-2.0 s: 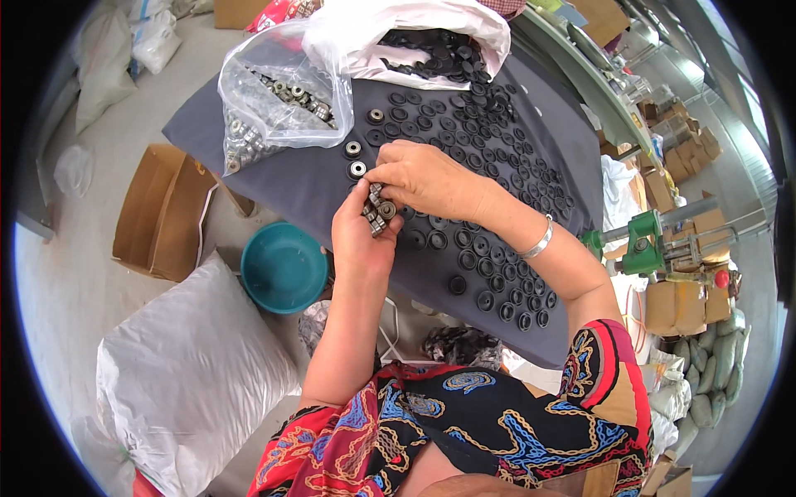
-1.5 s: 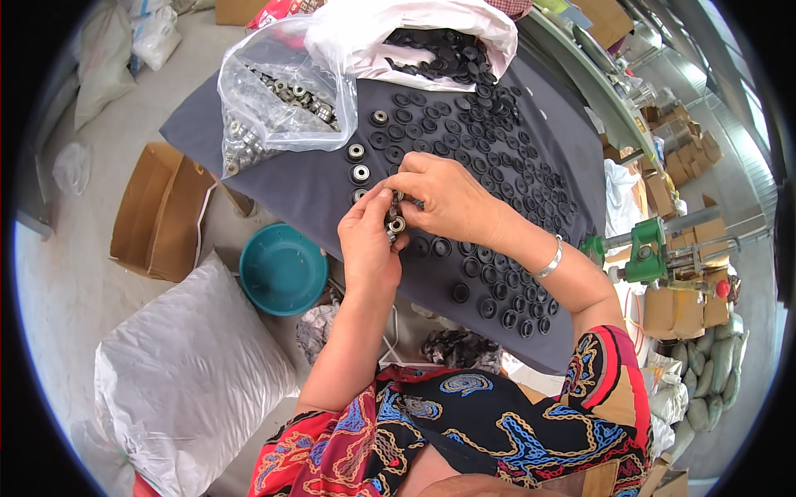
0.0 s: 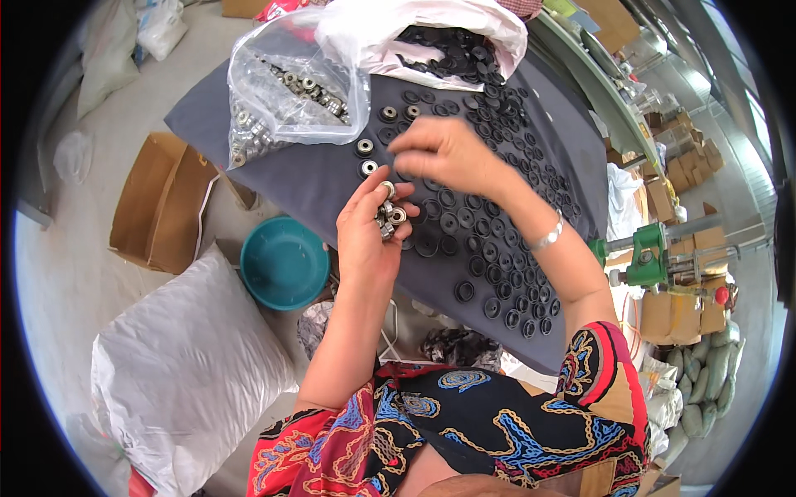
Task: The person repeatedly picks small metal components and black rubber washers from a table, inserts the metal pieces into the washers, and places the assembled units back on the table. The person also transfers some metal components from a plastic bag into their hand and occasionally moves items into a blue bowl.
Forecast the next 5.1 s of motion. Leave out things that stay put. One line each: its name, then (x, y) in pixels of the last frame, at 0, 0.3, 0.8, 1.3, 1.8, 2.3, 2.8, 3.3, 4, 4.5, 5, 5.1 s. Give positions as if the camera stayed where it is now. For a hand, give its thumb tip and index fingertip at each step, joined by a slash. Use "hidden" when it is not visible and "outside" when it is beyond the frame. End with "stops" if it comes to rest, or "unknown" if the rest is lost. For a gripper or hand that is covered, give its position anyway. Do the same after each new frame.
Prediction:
handful of metal bearings: (389, 214) (408, 220) (394, 222) (392, 224) (385, 216) (422, 229) (407, 225) (390, 220) (400, 220) (444, 246) (421, 233) (417, 232)
small metal bearing: hidden hidden hidden hidden hidden (428, 188) (450, 139) (444, 112) stops
left hand: (381, 188)/(389, 170) (405, 192)/(412, 176) (386, 190)/(394, 176) (387, 190)/(394, 180) (360, 184)/(389, 177) (414, 186)/(432, 199) (398, 185)/(415, 190) (369, 188)/(393, 184) (372, 184)/(407, 183) (433, 192)/(457, 200) (395, 189)/(422, 187) (392, 189)/(421, 187)
right hand: (404, 165)/(394, 150) (418, 203)/(396, 186) (424, 104)/(422, 92) (414, 100)/(414, 91) (409, 105)/(411, 95) (433, 195)/(429, 178) (457, 146)/(452, 132) (444, 115)/(444, 105) (419, 160)/(415, 148) (452, 230)/(439, 219) (416, 132)/(418, 122) (412, 131)/(414, 120)

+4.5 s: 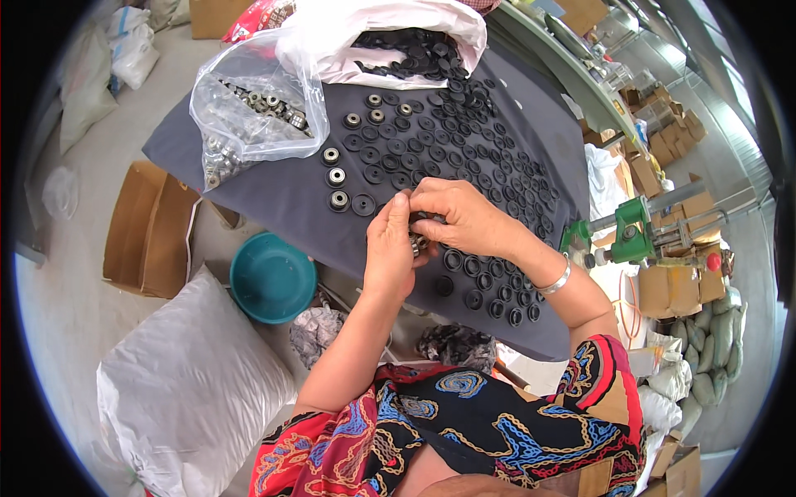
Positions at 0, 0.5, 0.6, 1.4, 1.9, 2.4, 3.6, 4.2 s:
handful of metal bearings: (415, 242) (392, 233) (388, 232) (385, 231) (440, 256) (438, 250) hidden (443, 271)
small metal bearing: hidden hidden hidden hidden hidden (453, 220) (396, 209) (403, 207)
left hand: (398, 192)/(424, 197) (362, 192)/(389, 188) (359, 193)/(387, 188) (355, 196)/(390, 189) (421, 210)/(451, 217) (434, 209)/(452, 219) (492, 260)/(491, 275) (455, 227)/(466, 249)
right hand: (420, 226)/(407, 217) (381, 136)/(381, 125) (377, 134)/(378, 124) (405, 234)/(394, 217) (454, 261)/(447, 242) (455, 229)/(450, 217) (409, 213)/(401, 202) (434, 204)/(430, 194)

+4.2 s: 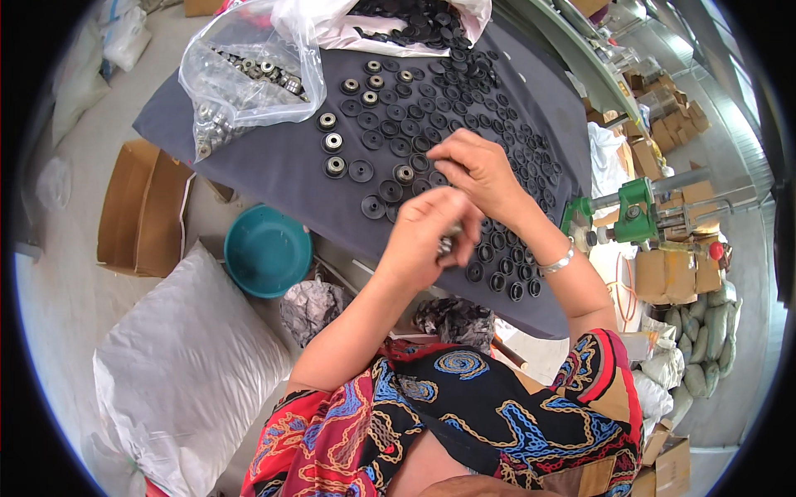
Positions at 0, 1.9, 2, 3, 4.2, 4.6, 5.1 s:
handful of metal bearings: (446, 241) hidden hidden hidden hidden (467, 254) (463, 250)
small metal bearing: (404, 174) (404, 174) (404, 174) (405, 174) (383, 179) stops
black rubber washer: (373, 206) (357, 205) (353, 207) (258, 245) stops
left hand: (460, 195)/(471, 219) (519, 284)/(519, 291) (521, 285)/(520, 293) (509, 251)/(512, 263) (510, 253)/(511, 268) (473, 208)/(490, 228) (478, 197)/(468, 191)
right hand: (437, 172)/(433, 161) (348, 226)/(336, 198) (344, 228)/(332, 199) (425, 177)/(420, 168) (420, 198)/(419, 178) (439, 213)/(435, 196) (476, 248)/(475, 231)

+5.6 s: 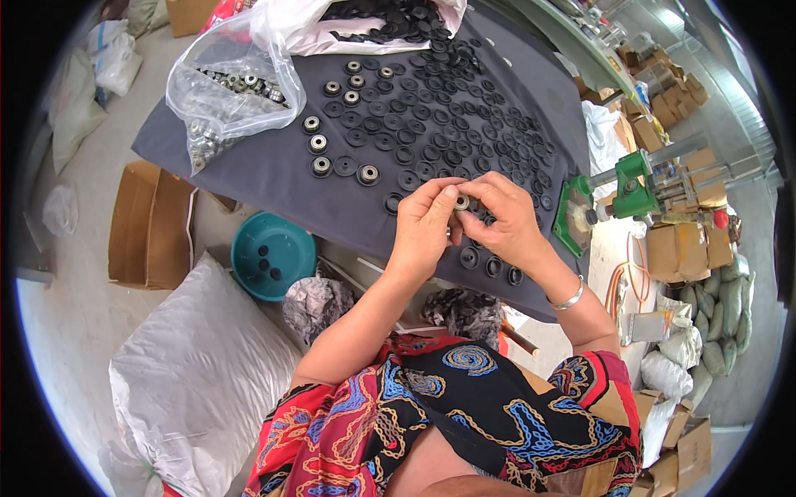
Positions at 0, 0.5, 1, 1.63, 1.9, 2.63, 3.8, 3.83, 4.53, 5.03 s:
handful of metal bearings: (448, 232) hidden hidden hidden (433, 223) hidden (440, 237) (440, 237) (436, 230) (407, 219)
small metal bearing: (461, 203) (447, 176) (399, 152) stops
left hand: (451, 184)/(466, 186) (451, 192)/(445, 177) (492, 228)/(495, 217) (492, 217)/(493, 213) (424, 174)/(446, 178) (471, 194)/(474, 196) (439, 185)/(460, 193) (439, 184)/(460, 193) (433, 178)/(453, 186) (370, 168)/(407, 165)
right hand: (465, 216)/(462, 190) (458, 188)/(453, 168) (410, 157)/(406, 146) (406, 159)/(403, 147) (430, 146)/(425, 136) (476, 247)/(478, 235) (414, 146)/(410, 135) (414, 147)/(410, 134) (430, 138)/(419, 135) (417, 210)/(408, 191)

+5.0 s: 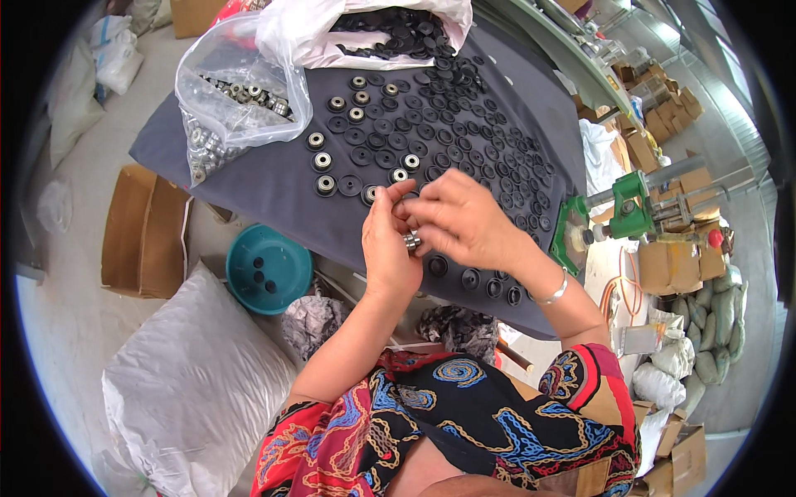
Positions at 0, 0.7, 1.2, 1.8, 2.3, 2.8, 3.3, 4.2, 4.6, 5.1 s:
handful of metal bearings: (412, 241) (417, 245) (418, 245) (418, 244) (409, 240) (395, 232) hidden hidden hidden hidden
small metal bearing: hidden (420, 219) (406, 149) (395, 98) stops
small metal bearing: hidden hidden hidden hidden hidden hidden (403, 199) (440, 122) (415, 118) (403, 120)
small metal bearing: hidden hidden hidden hidden hidden hidden (392, 236) (415, 247) (423, 248) (415, 245)
left hand: (376, 188)/(412, 186) (389, 187)/(429, 196) (429, 196)/(434, 221) (412, 194)/(436, 205) (392, 189)/(426, 200) (360, 185)/(403, 174) (354, 190)/(396, 178) (405, 194)/(442, 202) (413, 195)/(449, 203) (402, 193)/(440, 200)
right hand: (423, 232)/(415, 213) (429, 227)/(422, 209) (442, 214)/(434, 197) (398, 104)/(396, 94) (394, 108)/(393, 101) (415, 240)/(393, 221) (415, 211)/(408, 192) (444, 124)/(440, 114) (418, 124)/(415, 114) (406, 128)/(403, 119)

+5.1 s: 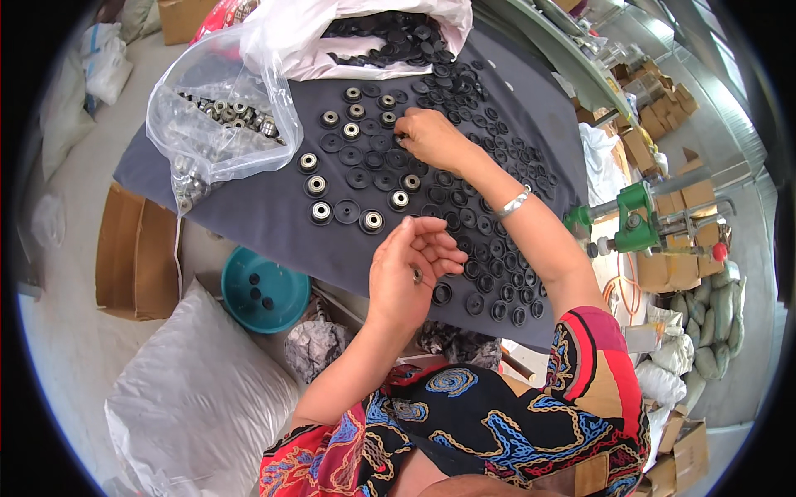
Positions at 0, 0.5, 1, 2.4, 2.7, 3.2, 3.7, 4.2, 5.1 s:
small metal bearing: (417, 275) (410, 275) (436, 196) (443, 176) stops
clear plastic bag of bearings: (221, 118) (221, 118) (221, 118) (221, 118) (221, 118) (222, 107) (198, 105) (197, 109) (203, 129)
left hand: (401, 220)/(441, 225) (374, 214)/(424, 203) (362, 215)/(405, 204) (335, 202)/(354, 190) (228, 85)/(230, 82) (277, 118)/(253, 100) (238, 107)/(207, 85) (243, 107)/(221, 85) (252, 120)/(235, 103)
right hand: (402, 142)/(398, 133) (414, 288)/(406, 265) (442, 204)/(436, 183) (512, 259)/(515, 249) (550, 312)/(556, 305) (543, 315)/(547, 306) stops

